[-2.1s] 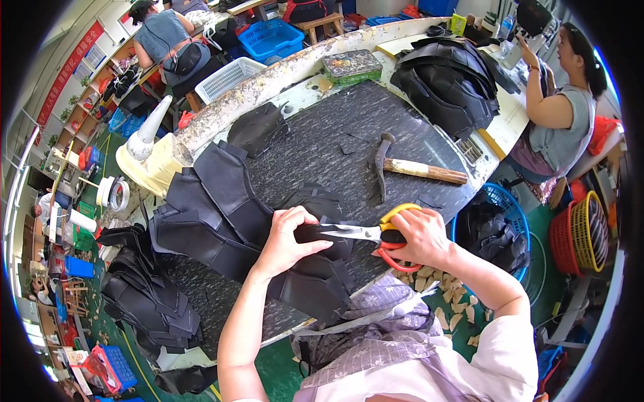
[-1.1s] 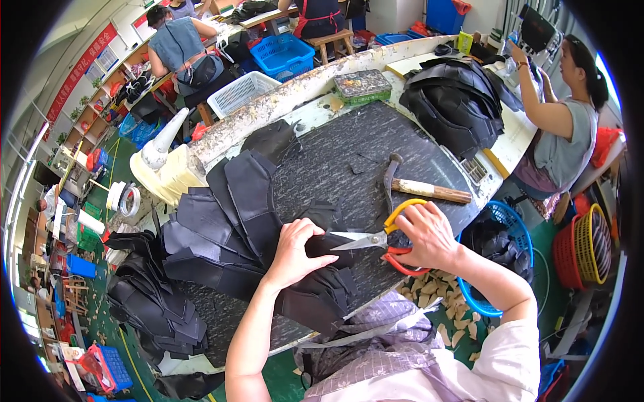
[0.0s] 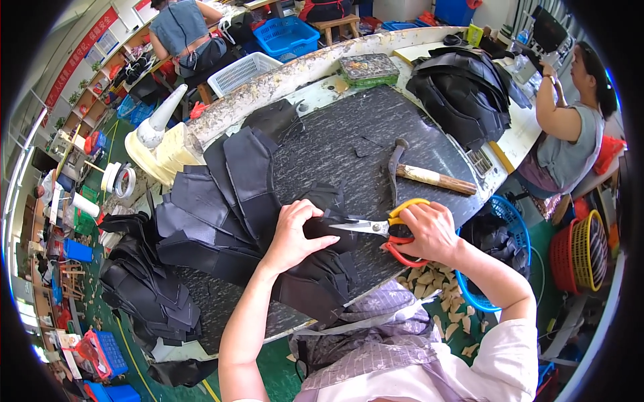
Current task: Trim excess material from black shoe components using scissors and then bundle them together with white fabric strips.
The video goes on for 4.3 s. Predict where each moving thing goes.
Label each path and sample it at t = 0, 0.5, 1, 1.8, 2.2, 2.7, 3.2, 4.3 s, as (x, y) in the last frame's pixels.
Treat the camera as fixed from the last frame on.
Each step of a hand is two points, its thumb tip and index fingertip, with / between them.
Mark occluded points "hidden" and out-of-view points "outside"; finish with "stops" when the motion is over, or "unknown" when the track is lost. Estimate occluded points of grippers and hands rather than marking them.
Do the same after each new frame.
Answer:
scissors with yellow and red handles: (387, 229) (385, 223) (398, 220) (388, 218) (386, 216) (384, 219) (375, 219) (382, 135)
stack of black shoe pieces: (258, 221) (258, 219) (262, 224) (263, 228) (263, 227) (261, 226) (261, 229) (263, 242)
left hand: (335, 240)/(318, 221) (338, 238)/(323, 220) (325, 233)/(317, 209) (326, 235)/(320, 194) (324, 235)/(322, 193) (325, 234)/(320, 190) (327, 234)/(306, 178) (255, 266)/(239, 268)
right hand: (393, 248)/(403, 223) (386, 241)/(402, 221) (397, 238)/(417, 215) (397, 233)/(405, 206) (397, 228)/(404, 203) (393, 238)/(401, 211) (379, 237)/(387, 212) (315, 173)/(316, 161)

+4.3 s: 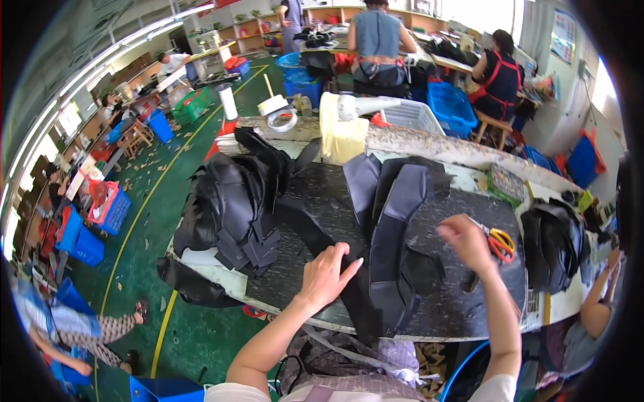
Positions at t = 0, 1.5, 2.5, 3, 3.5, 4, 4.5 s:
stack of black shoe pieces: (380, 251) (319, 247) (309, 245) (356, 244) (343, 251) (347, 263) (355, 274)
left hand: (360, 263)/(345, 254) (263, 204)/(234, 175) (253, 197)/(249, 158) (380, 280)/(373, 255) (379, 294)/(368, 282) (377, 293)/(356, 259) (385, 309)/(370, 293)
right hand: (443, 234)/(447, 226) (297, 200)/(277, 196) (271, 234)/(263, 200) (428, 226)/(445, 223) (375, 256)/(378, 248) (371, 271)/(370, 261) (357, 244)/(359, 224)

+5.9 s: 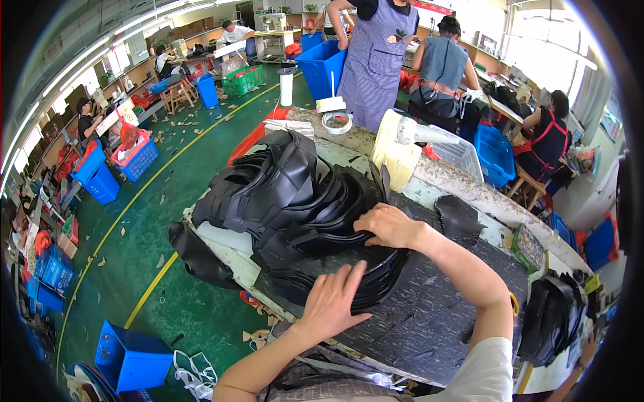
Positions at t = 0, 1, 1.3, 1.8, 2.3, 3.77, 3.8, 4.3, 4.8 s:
stack of black shoe pieces: (347, 276) (346, 280) (361, 280) (361, 275) (365, 282) (373, 278) stops
left hand: (363, 318)/(364, 265) (359, 316)/(353, 272) (363, 322)/(382, 271) (371, 322)/(374, 263) (368, 327)/(363, 264) (369, 327)/(371, 270) (369, 326)/(371, 268) (371, 331)/(383, 273) (369, 330)/(375, 265)
right hand: (369, 245)/(361, 231) (371, 272)/(357, 262) (341, 204)/(322, 190) (323, 170)/(309, 168) (377, 277)/(336, 242) (347, 245)/(367, 257) (350, 244)/(368, 255) (311, 185)/(301, 178) (353, 254)/(368, 254)

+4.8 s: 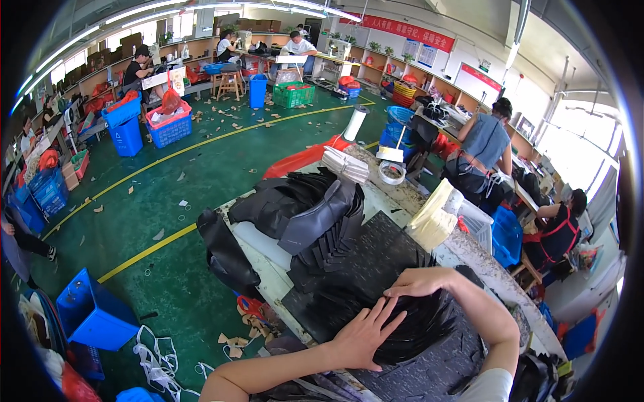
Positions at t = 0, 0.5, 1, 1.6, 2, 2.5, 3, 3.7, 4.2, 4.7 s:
stack of black shoe pieces: (394, 322) (398, 324) (396, 321) (397, 323) (398, 322) (391, 318) (403, 322) (403, 317) (406, 323) (418, 308)
white fabric strip: hidden hidden hidden hidden hidden (323, 399) (323, 399) (323, 399) (323, 399) outside
left hand: (377, 367)/(404, 310) (376, 370)/(409, 317) (376, 372)/(408, 320) (380, 375)/(407, 323) (381, 375)/(409, 325) (376, 372)/(409, 318) (371, 357)/(405, 291) (347, 347)/(406, 308) (357, 349)/(403, 309) (373, 335)/(393, 281)
right hand: (385, 296)/(393, 299) (368, 190)/(360, 187) (373, 183)/(364, 178) (380, 216)/(366, 209) (372, 224)/(364, 215) (388, 292)/(384, 271) (400, 310)/(405, 299) (402, 364)/(403, 328) (403, 378)/(423, 349) outside

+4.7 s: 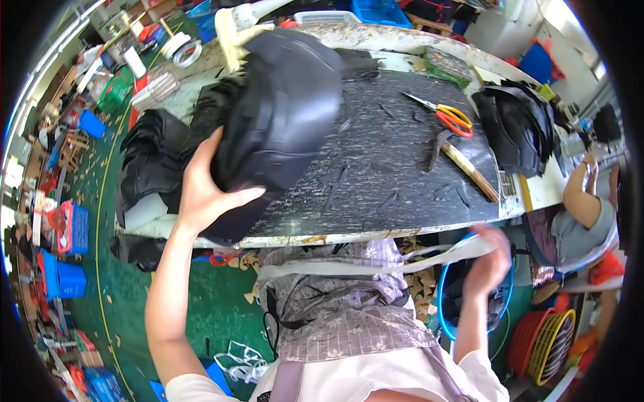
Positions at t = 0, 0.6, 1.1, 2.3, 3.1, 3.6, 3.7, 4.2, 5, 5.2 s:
stack of black shoe pieces: (277, 126) (115, 152) (163, 163) (221, 135) (245, 133) (269, 146) (280, 145) (269, 159) (254, 161) (254, 161)
white fabric strip: (392, 267) (351, 211) (347, 202) (410, 87) (329, 191) (360, 179) (354, 195) (308, 200) (287, 173) (272, 170)
left hand: (257, 191)/(227, 130) (130, 316)/(127, 258) (262, 261)/(250, 162) (179, 190)/(209, 150) (250, 190)/(218, 143) (277, 211)/(251, 151) (277, 210)/(256, 147) (285, 234)/(266, 184) (263, 166)/(265, 179) (226, 120)/(261, 122)
right hand: (494, 249)/(483, 231) (254, 222)/(245, 229) (305, 142)/(281, 158) (519, 52)/(522, 55) (389, 225)/(385, 217) (399, 193)/(394, 190) (387, 222)/(387, 214) (253, 159)/(252, 154) (265, 170)/(258, 166) (285, 113)/(280, 110)

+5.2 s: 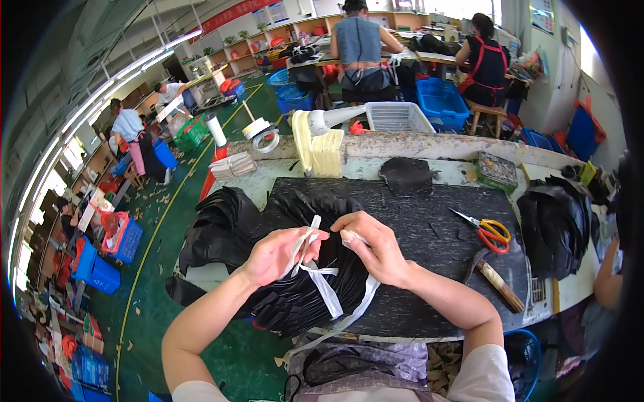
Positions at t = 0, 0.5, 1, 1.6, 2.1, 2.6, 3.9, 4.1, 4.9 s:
white fabric strip: (327, 276) (371, 280) (366, 249) (361, 286) (358, 283) (339, 279) (368, 302) (362, 300) (350, 294)
left hand: (297, 234)/(325, 239) (388, 267)/(385, 267) (367, 247)/(380, 253) (370, 253)/(369, 251) (365, 257)/(362, 255) (366, 288)/(355, 291) (367, 278)/(366, 274) (366, 277)/(366, 274) (367, 262)/(370, 255)
right hand: (344, 238)/(340, 234) (379, 279)/(370, 258) (399, 269)/(397, 265) (376, 238)/(363, 227) (385, 216)/(393, 214) (382, 221)/(391, 219) (404, 282)/(389, 273) (373, 278)/(360, 250) (366, 259)/(355, 245)

